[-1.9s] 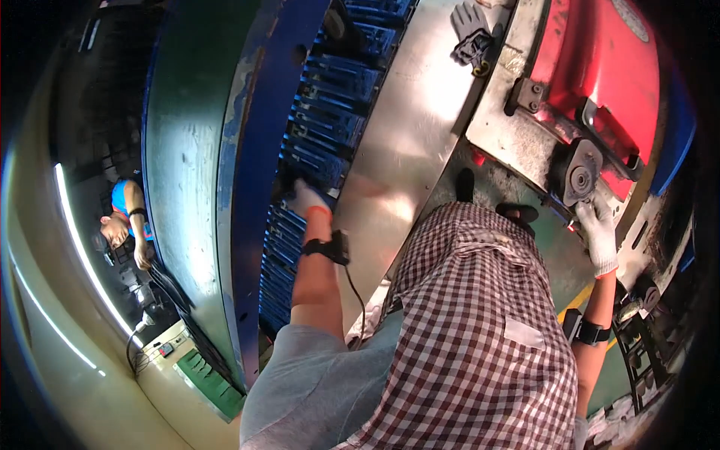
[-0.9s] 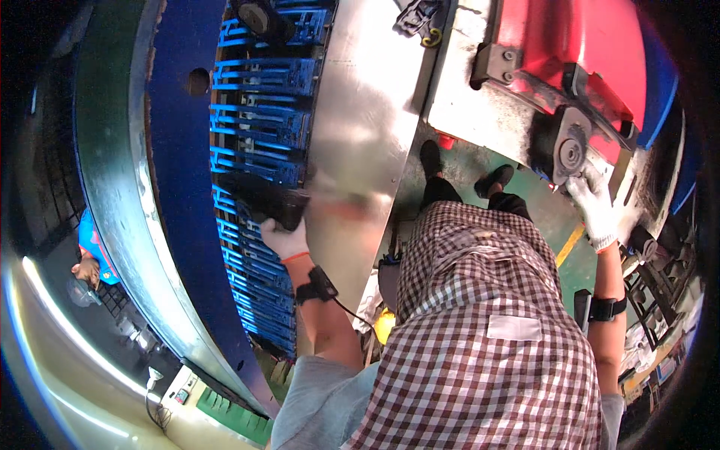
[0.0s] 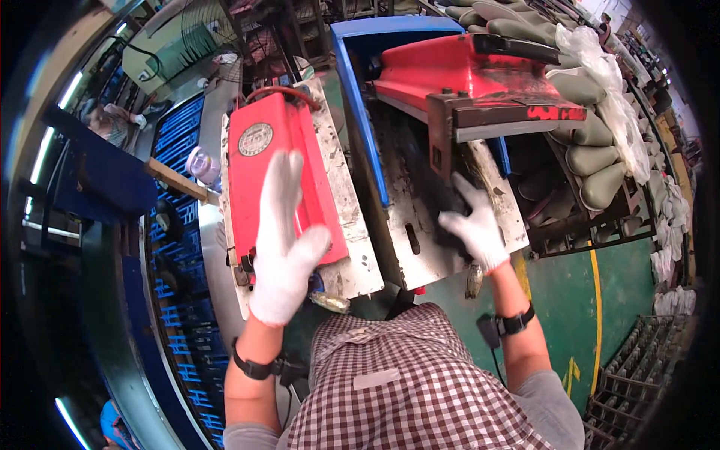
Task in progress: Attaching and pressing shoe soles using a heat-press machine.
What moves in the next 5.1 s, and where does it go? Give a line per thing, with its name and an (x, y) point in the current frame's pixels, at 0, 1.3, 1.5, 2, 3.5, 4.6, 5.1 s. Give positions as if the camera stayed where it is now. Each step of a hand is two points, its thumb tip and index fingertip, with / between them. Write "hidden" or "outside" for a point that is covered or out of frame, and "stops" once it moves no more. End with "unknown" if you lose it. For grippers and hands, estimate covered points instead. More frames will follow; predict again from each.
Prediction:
red press lid with round label: (478, 84) (447, 102) (442, 124) (433, 137) stops
cam latch with brass-colored handle: (475, 270) (475, 270) (475, 270) (481, 240) (480, 247) stops
left hand: (332, 230)/(278, 153) (508, 135)/(503, 121) (485, 208)/(490, 186) (463, 233)/(472, 214) (316, 266)/(292, 267) (312, 262)/(295, 265) (320, 264)/(301, 261)
right hand: (443, 217)/(457, 177) (495, 217)/(502, 211) (487, 267)/(479, 269) (499, 268)/(491, 274) (499, 227)/(501, 228) (499, 227)/(500, 225) (493, 225)/(493, 218)

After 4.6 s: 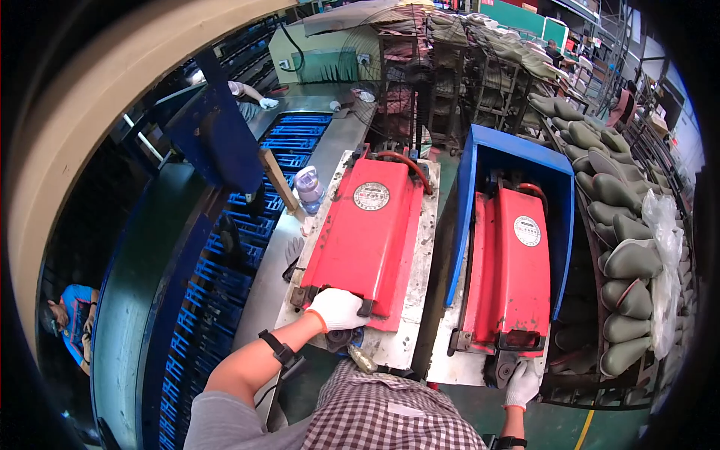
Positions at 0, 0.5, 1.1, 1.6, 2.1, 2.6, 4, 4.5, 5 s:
red press lid with round label: (364, 238) (364, 238) (364, 238) (364, 238) (364, 238) (364, 238) (369, 239) (362, 226) (358, 182)
cam latch with brass-colored handle: (342, 337) (342, 337) (342, 338) (342, 339) (347, 338) (350, 339) (350, 337) (322, 341) (322, 341)
left hand: (369, 320)/(352, 314) (375, 325)/(359, 314) (381, 321)/(367, 310) (382, 322)/(369, 314) (380, 321)/(369, 314) (380, 323)/(368, 316) (376, 321)/(363, 309) (348, 261)/(361, 226) (260, 268)/(269, 256)
right hand: (526, 363)/(527, 362) (522, 359)/(526, 354) (354, 350)/(365, 341) (355, 354)/(365, 342) (358, 355)/(369, 345) (359, 354)/(369, 346) (305, 360)/(322, 369) (361, 291)/(379, 279) (370, 266)/(391, 245)

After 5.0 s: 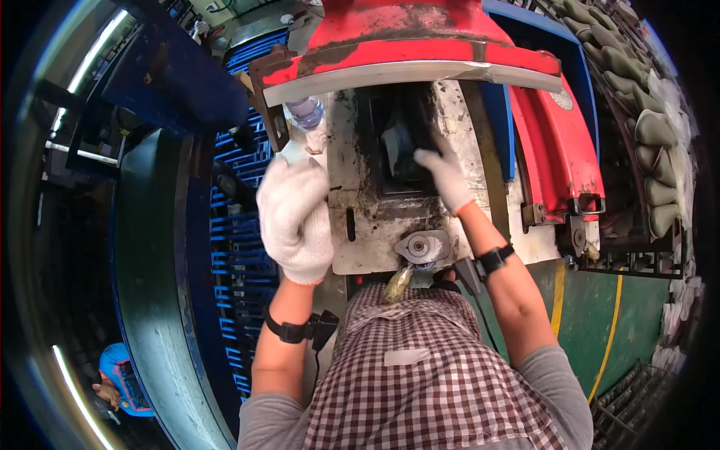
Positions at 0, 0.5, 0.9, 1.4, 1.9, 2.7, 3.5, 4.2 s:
black shoe on green last: (402, 144) (299, 231) (249, 273) (227, 244) (233, 234) stops
black shoe on green last: hidden hidden hidden hidden hidden (248, 365) (249, 367) (365, 182)
left hand: (316, 201)/(323, 176) (297, 241)/(308, 228) (245, 260)/(243, 261) (250, 261)/(229, 268) (313, 299)/(284, 290) (294, 304)/(274, 306) (238, 368)/(245, 362) (344, 248)/(317, 215)
right hand: (418, 154)/(428, 126) (368, 242)/(360, 205) (405, 240)/(396, 224) (408, 239)/(402, 228) (409, 237)/(406, 227) (409, 234)/(410, 227) (417, 237)/(410, 228) (384, 209)/(393, 161)

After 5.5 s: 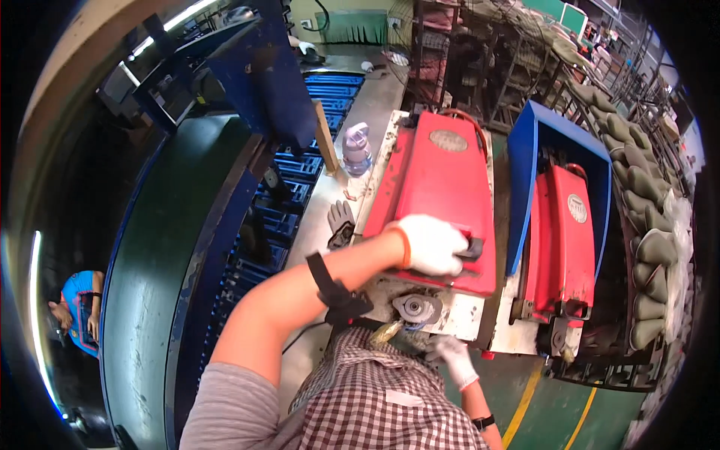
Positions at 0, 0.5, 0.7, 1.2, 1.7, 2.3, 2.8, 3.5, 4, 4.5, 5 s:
red press lid with round label: (562, 242) (562, 242) (562, 242) (562, 242) (562, 242) (562, 242) (562, 242) (562, 242) (571, 238) (600, 213) (601, 178)
cam latch with brass-colored handle: (415, 308) (418, 310) (418, 311) (434, 308) stops
left hand: (458, 262)/(445, 250) (440, 290)/(431, 280) (438, 290)/(428, 279) (447, 297)/(423, 284) (444, 291)/(420, 281) (443, 293)/(418, 283) (446, 295)/(418, 283) (536, 311)/(550, 296) (565, 322)/(578, 314) (647, 258)/(656, 241) (494, 217)/(491, 218)
right hand: (443, 337)/(436, 335) (390, 328)/(371, 324) (440, 328)/(424, 332) (575, 344)/(577, 344) (570, 341)/(565, 343) (570, 332)/(566, 337) (573, 330)/(570, 335) (567, 338)/(561, 345) (540, 352)/(544, 354) (548, 268)/(564, 256) (563, 301)/(545, 285)

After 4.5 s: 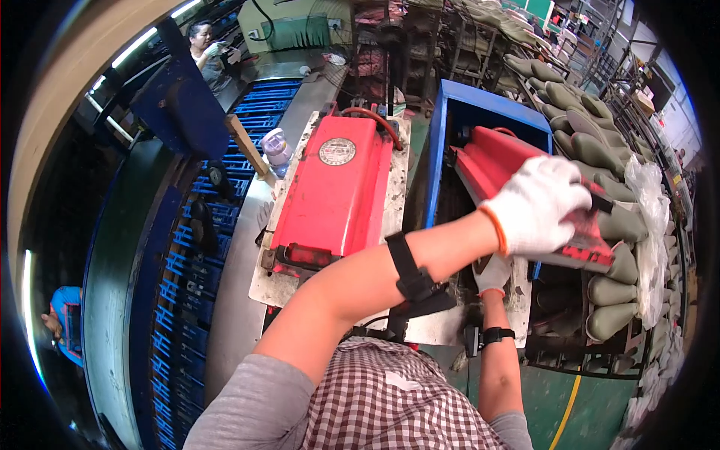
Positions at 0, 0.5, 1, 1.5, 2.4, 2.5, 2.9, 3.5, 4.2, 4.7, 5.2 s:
red press lid with round label: (529, 191) (558, 160) stops
black shoe on green last: hidden (445, 264) (375, 288) (375, 297) (225, 264) (222, 266) (191, 243) (198, 236) stops
left hand: (583, 241)/(598, 218) (383, 200)/(394, 203) (355, 270)/(358, 214) (356, 260)/(358, 227) (236, 292)/(247, 284) (231, 293)/(240, 288) (199, 262)/(192, 260) (248, 303)/(229, 288) (271, 324)/(244, 296) stops
right hand: (487, 257)/(507, 244) (480, 292)/(462, 274) (431, 316)/(408, 287) (429, 310)/(400, 304) (335, 307)/(325, 283) (346, 309)/(336, 288) (370, 333)/(364, 309) (372, 333)/(372, 312) (360, 322)/(371, 309) (355, 317)/(366, 307) (357, 316)/(371, 310)

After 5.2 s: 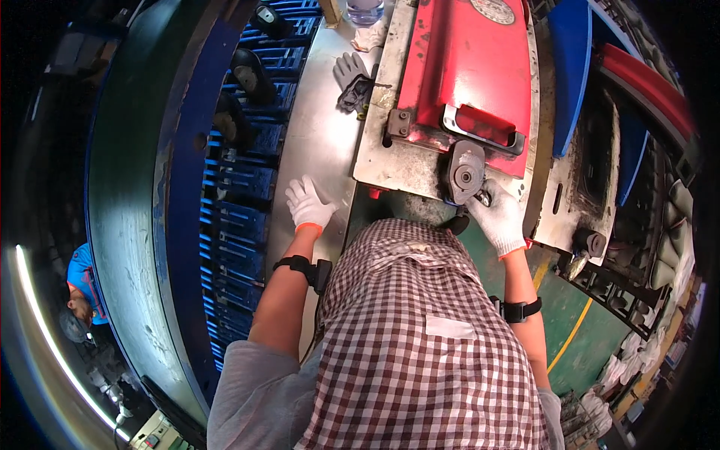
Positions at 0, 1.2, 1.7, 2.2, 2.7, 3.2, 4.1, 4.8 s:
red press lid with round label: (647, 90) (647, 90) (647, 90) (647, 90) (647, 90) (647, 90) (624, 135) (561, 127)
cam latch with brass-colored handle: (592, 244) (592, 244) (592, 244) (592, 244) (592, 244) (592, 244) (592, 244) (564, 244)
black shoe on green last: hidden (222, 246) (200, 273) (254, 247) (501, 115) (595, 137) (571, 173) hidden
left hand: (334, 207)/(304, 176) (231, 235)/(226, 248) (208, 257)/(213, 252) (248, 263)/(257, 246) (471, 184)/(451, 134) unknown
right hand: (466, 199)/(479, 193) (485, 199)/(491, 192) (507, 209)/(507, 199) (482, 207)/(489, 199) (494, 215)/(510, 155) (573, 158)/(595, 144) (581, 172)/(598, 166) (550, 271)/(535, 266)

